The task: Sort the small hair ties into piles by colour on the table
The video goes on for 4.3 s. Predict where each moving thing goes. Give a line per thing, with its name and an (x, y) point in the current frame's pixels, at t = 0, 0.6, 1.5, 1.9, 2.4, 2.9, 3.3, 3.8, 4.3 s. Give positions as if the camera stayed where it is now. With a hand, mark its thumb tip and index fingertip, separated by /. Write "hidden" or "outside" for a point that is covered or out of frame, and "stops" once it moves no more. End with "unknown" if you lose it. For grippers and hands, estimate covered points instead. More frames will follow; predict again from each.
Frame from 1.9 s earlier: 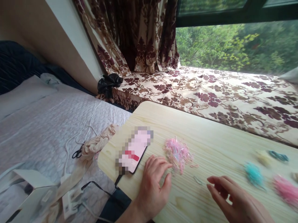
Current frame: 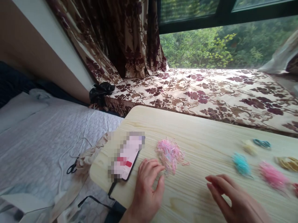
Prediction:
pale turquoise small hair tie: hidden (166, 174) (163, 173) (176, 181) (176, 181) (183, 185) (253, 175) hidden hidden
right hand: (209, 183)/(206, 179) (175, 179)/(168, 178) (174, 181)/(165, 176) (188, 186)/(180, 175) (183, 186)/(182, 185) (185, 186)/(187, 192) (251, 176)/(255, 180) (256, 175)/(258, 176) (185, 178)/(185, 177)

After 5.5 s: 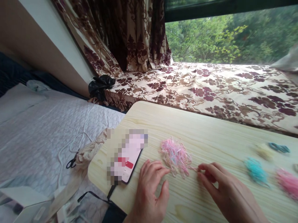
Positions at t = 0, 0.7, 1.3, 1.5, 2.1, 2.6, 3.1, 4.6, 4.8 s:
light pink small hair tie: (194, 169) (202, 174) (203, 192) (201, 193) outside outside outside hidden hidden
right hand: (200, 171)/(198, 172) (203, 173)/(203, 181) (211, 192)/(209, 196) (208, 189)/(209, 200) unknown

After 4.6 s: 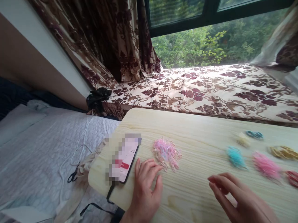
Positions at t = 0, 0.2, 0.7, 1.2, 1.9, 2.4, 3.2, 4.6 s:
lilac small hair tie: hidden hidden hidden hidden hidden hidden (181, 158) outside
right hand: (203, 180)/(202, 179) (192, 164)/(188, 164) (184, 149)/(179, 149) (187, 159)/(188, 166) (184, 160)/(185, 168) (189, 151)/(190, 156) (185, 155)/(186, 162) outside

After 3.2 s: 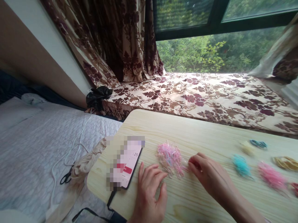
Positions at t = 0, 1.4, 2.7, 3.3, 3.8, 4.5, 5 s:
lilac small hair tie: (186, 164) outside hidden hidden hidden hidden hidden
bright pink small hair tie: (186, 169) (186, 169) (186, 169) (180, 165) (189, 173) (277, 191) (283, 179)
right hand: (190, 161)/(191, 169) outside (196, 190)/(191, 182) (183, 167)/(179, 165) (193, 176)/(190, 179) (282, 196)/(274, 192) (293, 181)/(282, 178)

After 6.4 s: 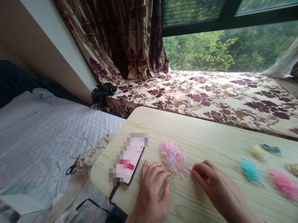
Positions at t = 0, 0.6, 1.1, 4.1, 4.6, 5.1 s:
pinkish purple small hair tie: (189, 170) (189, 171) (196, 170) hidden outside hidden
left hand: (163, 183)/(172, 176) (164, 183)/(172, 176) (163, 183)/(172, 176) (163, 177)/(167, 170) (164, 178)/(168, 171) (161, 180)/(169, 172)
right hand: (191, 168)/(193, 174) (197, 171)/(199, 180) (200, 171)/(197, 171) unknown

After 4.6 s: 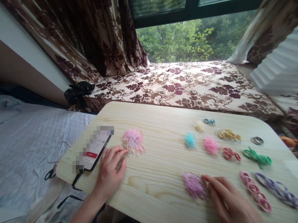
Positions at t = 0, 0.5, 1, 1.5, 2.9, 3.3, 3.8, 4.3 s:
pale pink small hair tie: hidden hidden hidden hidden (136, 151) (136, 150) (137, 149) (148, 153)
right hand: (210, 187)/(201, 179) (152, 159)/(150, 155) (147, 154)/(149, 150) (148, 153)/(147, 152) (140, 151)/(137, 149) (138, 150)/(138, 153) (138, 149)/(138, 153) (147, 151)/(150, 162)

